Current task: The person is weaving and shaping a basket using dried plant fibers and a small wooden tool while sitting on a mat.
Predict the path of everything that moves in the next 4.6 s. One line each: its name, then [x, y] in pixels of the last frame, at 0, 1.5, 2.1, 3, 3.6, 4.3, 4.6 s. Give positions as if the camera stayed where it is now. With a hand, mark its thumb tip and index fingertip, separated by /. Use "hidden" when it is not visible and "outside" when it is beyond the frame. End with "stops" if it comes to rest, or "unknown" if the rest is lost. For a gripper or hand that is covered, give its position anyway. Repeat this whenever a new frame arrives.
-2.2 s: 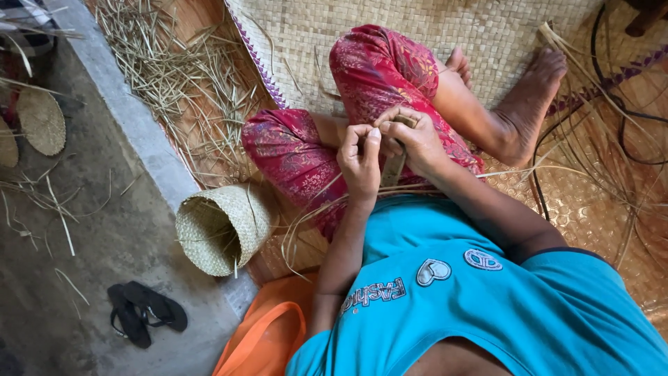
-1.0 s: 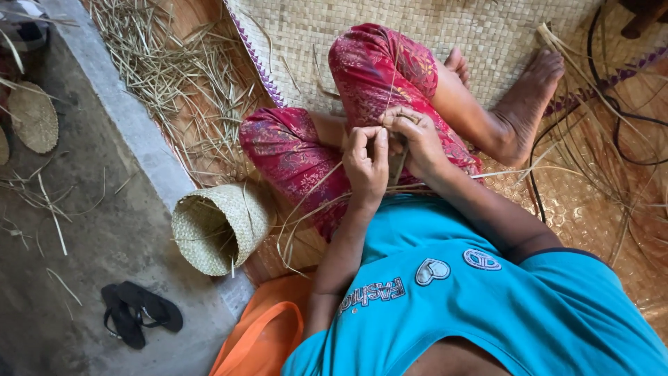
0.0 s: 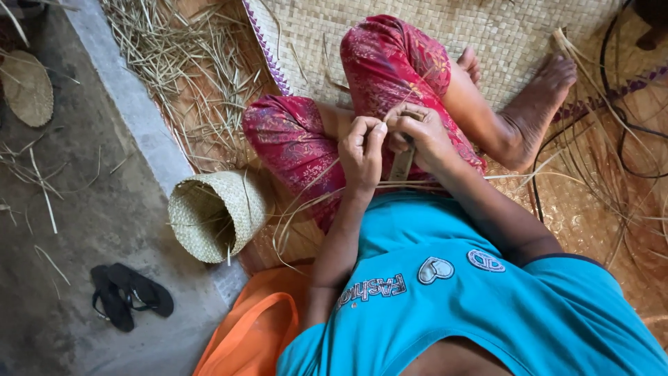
left hand: [382, 125]/[385, 133] [370, 115]/[375, 127] [374, 122]/[374, 126] [373, 121]/[381, 128] [381, 122]/[381, 122] stops

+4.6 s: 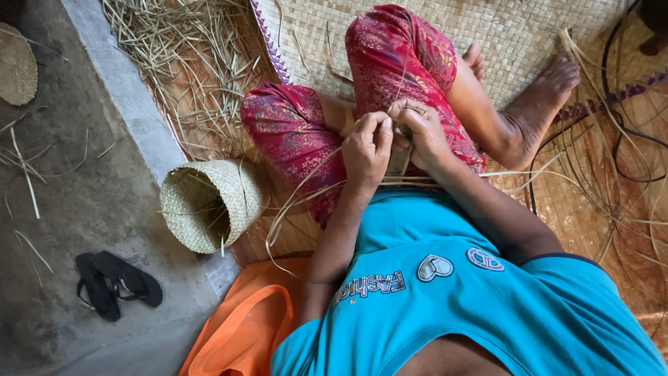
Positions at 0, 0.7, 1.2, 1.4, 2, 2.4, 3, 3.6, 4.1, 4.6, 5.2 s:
long thin dried fiber strip: [389, 118] [380, 117] [375, 120] [370, 121] [377, 121] [375, 118] [379, 119] [373, 114] [376, 114] stops
left hand: [386, 119]/[388, 118] [387, 121]/[388, 118] [373, 117]/[372, 117] [368, 115]/[368, 115] [372, 117]/[372, 117] [371, 117]/[371, 116] [380, 118]/[378, 115] [370, 113]/[373, 110] [380, 113]/[377, 107] [377, 120]/[380, 116] [376, 121]/[378, 121]
right hand: [389, 116]/[388, 115] [386, 123]/[385, 121] [379, 130]/[380, 127] [378, 131]/[380, 132] [385, 123]/[387, 126] [384, 118]/[387, 125] [381, 124]/[382, 122] [378, 125]/[379, 123] [376, 120]/[377, 119] [383, 116]/[385, 109] [383, 116]/[383, 115]

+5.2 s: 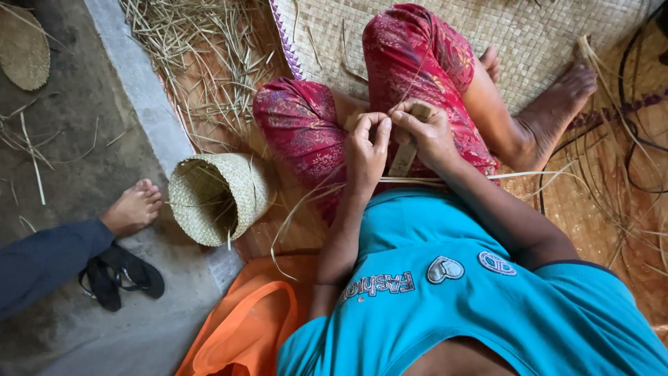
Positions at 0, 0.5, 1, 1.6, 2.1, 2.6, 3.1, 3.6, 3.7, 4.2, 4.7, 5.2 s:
left hand: [387, 120]/[389, 121] [390, 123]/[390, 126] [393, 125]/[392, 127] [387, 120]/[387, 120] [392, 119]/[391, 121] [394, 125]/[393, 127] [382, 131]/[384, 133] [385, 117]/[377, 114] [388, 112]/[381, 110] [381, 104]/[381, 106] [387, 110]/[388, 111] [384, 110]/[379, 104]
right hand: [394, 115]/[395, 114] [398, 115]/[395, 115] [398, 112]/[393, 111] [394, 115]/[394, 115] [398, 113]/[393, 112] [398, 107]/[394, 104] [384, 123]/[383, 123] [392, 124]/[386, 125] [400, 120]/[391, 118] [403, 117]/[398, 114] [401, 119]/[397, 118] [391, 127]/[384, 121]

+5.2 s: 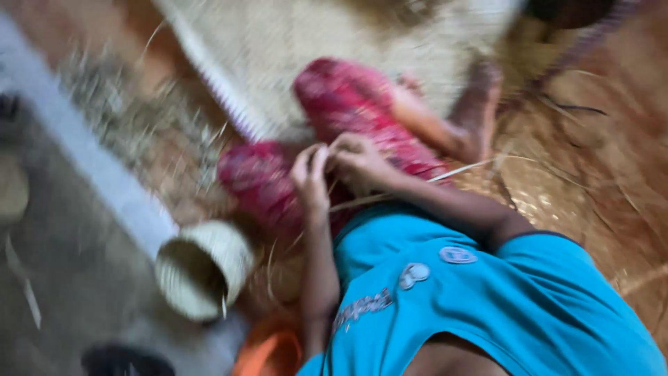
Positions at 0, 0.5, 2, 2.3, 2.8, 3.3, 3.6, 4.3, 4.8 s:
small flat wooden tool: [350, 180] [354, 181] [450, 162] [453, 168] [429, 162] [411, 169] [414, 148] [384, 183] [381, 174]
long thin dried fiber strip: [328, 151] [321, 157] [463, 146] [434, 135] [400, 129] [365, 155] [353, 177] [348, 165] [353, 156]
left hand: [325, 149]/[320, 146] [316, 149]/[316, 147] [487, 209]/[484, 172] [442, 142]/[433, 118] [393, 136]/[388, 126] [355, 171]/[349, 168] [334, 202]/[329, 199] [348, 171]/[347, 170] [354, 161]/[353, 159]
right hand: [336, 161]/[328, 159] [329, 163]/[330, 165] [446, 134]/[441, 135] [443, 138]/[436, 131] [412, 135]/[405, 133] [388, 136]/[385, 137] [407, 107]/[403, 107] [359, 160]/[356, 161] [357, 150]/[355, 153]

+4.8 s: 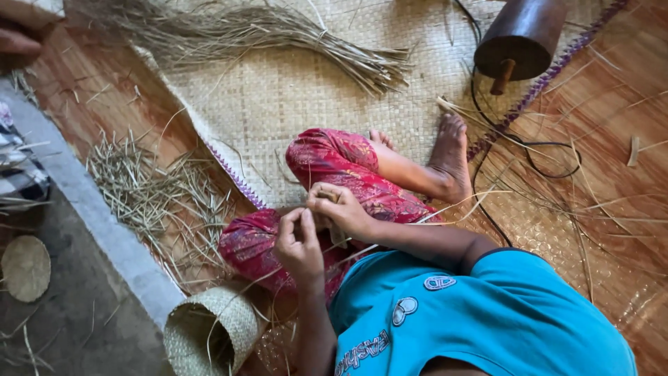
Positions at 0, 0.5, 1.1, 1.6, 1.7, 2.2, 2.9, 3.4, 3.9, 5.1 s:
right hand: [310, 202]/[309, 205] [312, 185]/[310, 191] [315, 196]/[312, 194] [317, 193]/[315, 192] [316, 192]/[316, 193] [314, 189]/[317, 192] [319, 185]/[319, 188] [307, 188]/[305, 188] [314, 211]/[312, 207] [310, 210]/[313, 211]

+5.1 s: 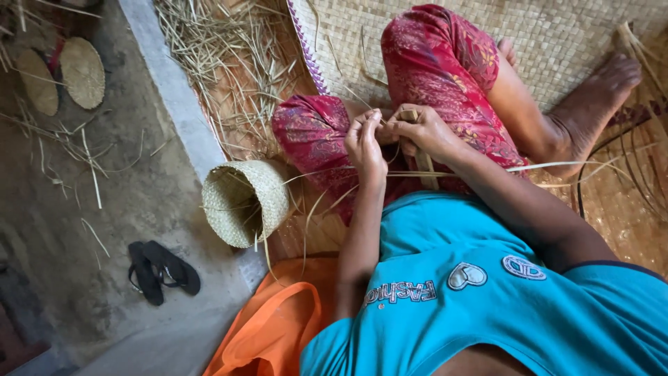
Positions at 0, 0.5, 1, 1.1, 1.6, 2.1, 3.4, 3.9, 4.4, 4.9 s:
small flat wooden tool: [423, 156] [423, 159] [424, 159] [425, 158] [415, 150] [417, 153] [395, 113] [505, 40] [405, 123] [429, 101]
long thin dried fiber strip: [381, 120] [376, 117] [371, 117] [371, 117] [393, 113] [393, 114] [386, 138] [374, 143] [390, 145] [384, 146]
left hand: [374, 115]/[376, 115] [368, 108]/[371, 107] [351, 98]/[352, 99] [348, 96]/[348, 97] [333, 84]/[344, 90] [391, 120]/[390, 119] [390, 141]/[389, 147] [372, 151]/[370, 156] [394, 145]/[392, 151] [382, 149]/[383, 156]
right hand: [390, 127]/[392, 129] [391, 129]/[393, 128] [394, 133]/[395, 133] [395, 134]/[395, 133] [394, 117]/[395, 118] [406, 104]/[404, 107] [380, 115]/[406, 121] [497, 26]/[496, 41] [388, 120]/[396, 116] [413, 107]/[417, 120]

